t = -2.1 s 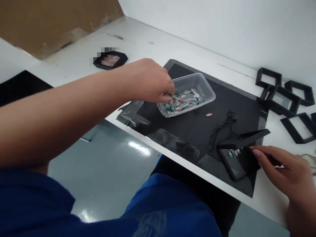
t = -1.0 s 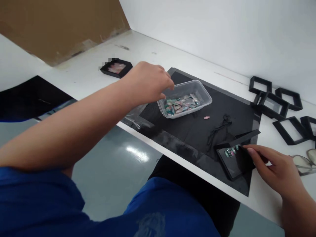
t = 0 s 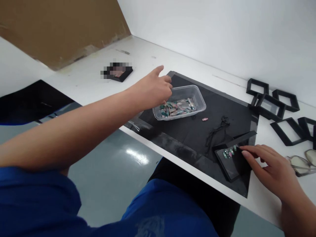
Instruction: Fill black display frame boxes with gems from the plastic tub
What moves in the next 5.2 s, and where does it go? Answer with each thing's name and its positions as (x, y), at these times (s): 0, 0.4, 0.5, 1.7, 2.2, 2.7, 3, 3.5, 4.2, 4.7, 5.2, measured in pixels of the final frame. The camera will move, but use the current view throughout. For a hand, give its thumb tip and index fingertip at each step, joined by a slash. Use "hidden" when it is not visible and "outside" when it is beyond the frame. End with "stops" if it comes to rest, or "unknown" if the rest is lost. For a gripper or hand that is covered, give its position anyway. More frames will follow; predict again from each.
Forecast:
gray-green nail-shaped gem: hidden (175, 95) (178, 100) (253, 186) (254, 196) (252, 189) (251, 185) (249, 179) hidden hidden (255, 164)
left hand: (165, 98)/(161, 102) (173, 94)/(173, 101) (173, 101)/(178, 103) (255, 198)/(250, 195) (253, 206)/(251, 204) (253, 194)/(260, 204) (253, 186)/(259, 196) (248, 185)/(248, 189) (240, 184)/(238, 182) (239, 175)/(229, 176) (240, 175)/(231, 181)
right hand: (244, 155)/(241, 150) (244, 155)/(239, 150) (243, 154)/(239, 150) (252, 185)/(248, 174) (251, 205)/(246, 190) (244, 188)/(243, 185) (240, 182)/(245, 184) (245, 182)/(246, 179) (245, 190)/(247, 180) (236, 184)/(240, 180) (248, 170)/(248, 162)

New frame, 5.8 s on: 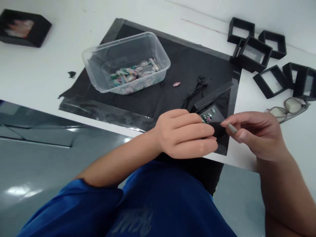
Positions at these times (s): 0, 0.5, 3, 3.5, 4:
gray-green nail-shaped gem: (232, 128) (225, 133) hidden hidden hidden
left hand: (214, 137)/(208, 143) (217, 140)/(216, 137) (195, 147)/(193, 142) (199, 152)/(200, 136) (211, 153)/(204, 147)
right hand: (230, 134)/(221, 125) (224, 141)/(214, 133) unknown

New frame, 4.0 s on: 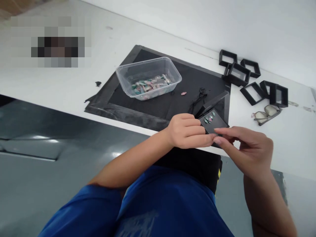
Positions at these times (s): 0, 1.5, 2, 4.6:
left hand: (216, 138)/(210, 136) (218, 146)/(200, 141) (217, 145)/(200, 142) (164, 65)/(173, 57)
right hand: (215, 138)/(214, 133) (213, 129)/(211, 127) (211, 126)/(209, 127) (224, 125)/(224, 126)

